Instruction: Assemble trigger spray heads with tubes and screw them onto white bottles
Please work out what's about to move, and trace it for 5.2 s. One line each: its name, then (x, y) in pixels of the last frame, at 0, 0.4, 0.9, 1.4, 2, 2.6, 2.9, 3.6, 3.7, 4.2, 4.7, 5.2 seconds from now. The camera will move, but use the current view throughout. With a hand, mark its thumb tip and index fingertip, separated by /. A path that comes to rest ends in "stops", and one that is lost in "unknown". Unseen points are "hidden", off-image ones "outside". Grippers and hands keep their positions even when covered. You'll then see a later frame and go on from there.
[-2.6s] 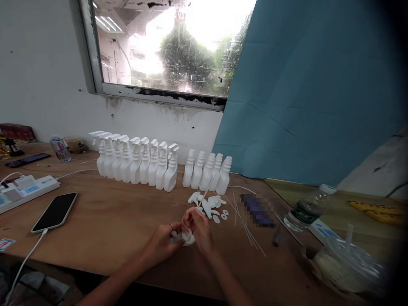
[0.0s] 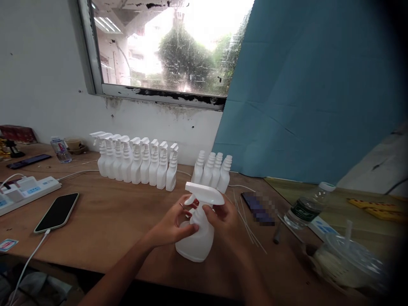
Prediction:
white plastic bottle: (196, 240) (192, 240) (193, 241) (194, 240) (194, 240) (193, 240) (194, 241) (193, 241) (193, 241) (193, 244) (180, 173) (178, 177)
white trigger spray head: (204, 195) (204, 198) (201, 199) (202, 198) (204, 200) (203, 199) (203, 200) (202, 200) (201, 199) (202, 200) (178, 142) (182, 150)
left hand: (199, 226)/(202, 198) (197, 195)/(195, 190) (192, 194)/(190, 191) (193, 193)/(191, 189) (194, 195)/(193, 193) (193, 196)/(192, 193) (192, 197)/(193, 194) (192, 195)/(192, 187) (188, 200)/(186, 178) (180, 246)/(190, 221) (182, 179)/(176, 170) (182, 182)/(175, 174)
right hand: (202, 205)/(200, 197) (197, 208)/(200, 195) (195, 212)/(199, 200) (206, 207)/(197, 205) (193, 209)/(195, 195) (195, 208)/(198, 192) (198, 210)/(194, 197) (202, 208)/(196, 196) (195, 215)/(189, 201) (193, 212)/(187, 202) (235, 192)/(239, 186) (230, 208)/(226, 210)

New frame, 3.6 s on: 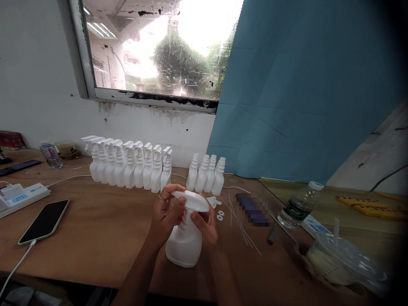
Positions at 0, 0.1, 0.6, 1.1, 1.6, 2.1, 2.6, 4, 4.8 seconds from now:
white plastic bottle: (184, 245) (184, 245) (185, 248) (173, 175) (173, 179) stops
white trigger spray head: (193, 202) (191, 201) (193, 203) (171, 145) (176, 153) stops
small white ring gasket: (219, 218) (219, 218) (219, 218) (219, 218) (219, 218) (222, 218) (197, 209) hidden hidden
left hand: (183, 198)/(183, 190) (179, 203)/(177, 181) (173, 251)/(182, 224) (175, 181)/(169, 173) (177, 184)/(169, 176) (197, 232)/(202, 215) (185, 214)/(189, 211) (189, 223)/(191, 216) (186, 224)/(190, 215)
right hand: (192, 211)/(188, 198) (185, 218)/(181, 204) (183, 215)/(178, 206) (228, 194)/(231, 187) (224, 209)/(220, 211) (223, 218)/(218, 216) (200, 213)/(197, 213) (191, 222)/(186, 211) (236, 208)/(236, 213)

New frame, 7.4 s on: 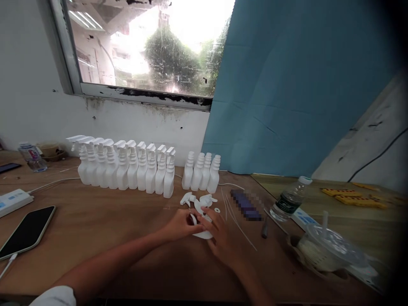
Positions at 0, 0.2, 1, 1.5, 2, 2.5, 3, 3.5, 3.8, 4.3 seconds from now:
white plastic bottle: (188, 174) (188, 174) (194, 178) (191, 185) (196, 202) (189, 217) (189, 218) (181, 218) stops
white trigger spray head: (202, 231) (224, 230) (285, 250) (361, 275) (318, 241) (206, 181) (201, 177) (188, 180) stops
thin translucent dip tube: (236, 184) (243, 183) (257, 207) (268, 228) (248, 215) hidden hidden hidden hidden hidden
left hand: (206, 229)/(203, 225) (209, 201)/(211, 198) (196, 181)/(201, 167) (193, 188)/(199, 174) (199, 206)/(212, 192) (195, 205)/(206, 193) (190, 203)/(186, 193) (189, 179)/(191, 176) stops
right hand: (213, 232)/(201, 217) (225, 227)/(223, 213) unknown

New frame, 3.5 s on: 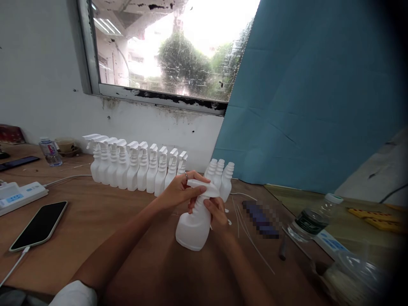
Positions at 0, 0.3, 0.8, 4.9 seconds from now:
white plastic bottle: (194, 229) (194, 230) (193, 231) (189, 187)
white trigger spray head: (204, 188) (204, 188) (204, 191) (196, 158)
left hand: (207, 188)/(208, 184) (206, 188)/(206, 185) (206, 190)/(207, 186) (195, 252)/(206, 240)
right hand: (201, 199)/(196, 200) (200, 200)/(198, 199) (198, 200)/(196, 202) (220, 202)/(218, 202)

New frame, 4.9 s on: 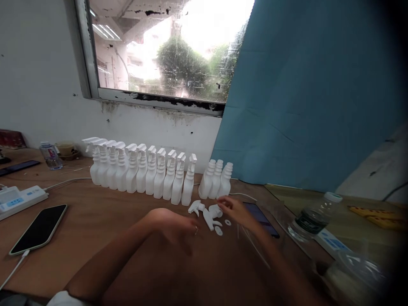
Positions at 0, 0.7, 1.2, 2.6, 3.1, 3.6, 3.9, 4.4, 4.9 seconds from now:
white trigger spray head: (196, 207) (196, 214) (193, 227) (202, 242) (199, 242) (199, 242) (199, 243) (203, 243) (203, 244)
thin translucent dip tube: hidden hidden hidden hidden (261, 256) (261, 256) (261, 256) (256, 249) (252, 244)
left hand: (194, 253)/(204, 241) (194, 229)/(198, 225) (192, 237)/(199, 223) (202, 253)/(206, 241) (201, 254)/(202, 243) (203, 253)/(203, 243) (203, 254)/(206, 241) (202, 254)/(203, 237) (202, 254)/(207, 240)
right hand: (218, 203)/(216, 202) (221, 231)/(218, 230) (225, 230)/(223, 231) (207, 247)/(203, 237) (207, 247)/(202, 240) (207, 246)/(201, 241) (206, 249)/(201, 232) (241, 238)/(238, 232) (257, 246)/(254, 253)

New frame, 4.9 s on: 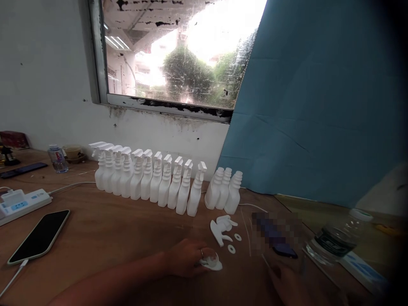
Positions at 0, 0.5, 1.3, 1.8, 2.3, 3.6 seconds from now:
white trigger spray head: (212, 263) (210, 259) (204, 251) (204, 252) hidden (205, 253)
thin translucent dip tube: (268, 265) (266, 226) (220, 216) (216, 214) (209, 213) (216, 213)
left hand: (211, 275)/(216, 258) (208, 270)/(213, 251) (203, 259)/(205, 247) (203, 259)/(207, 248) unknown
right hand: (273, 267)/(270, 276) (259, 238)/(259, 239) (217, 214)/(220, 234) (213, 214)/(218, 234) (205, 215)/(211, 235) (213, 216)/(211, 230)

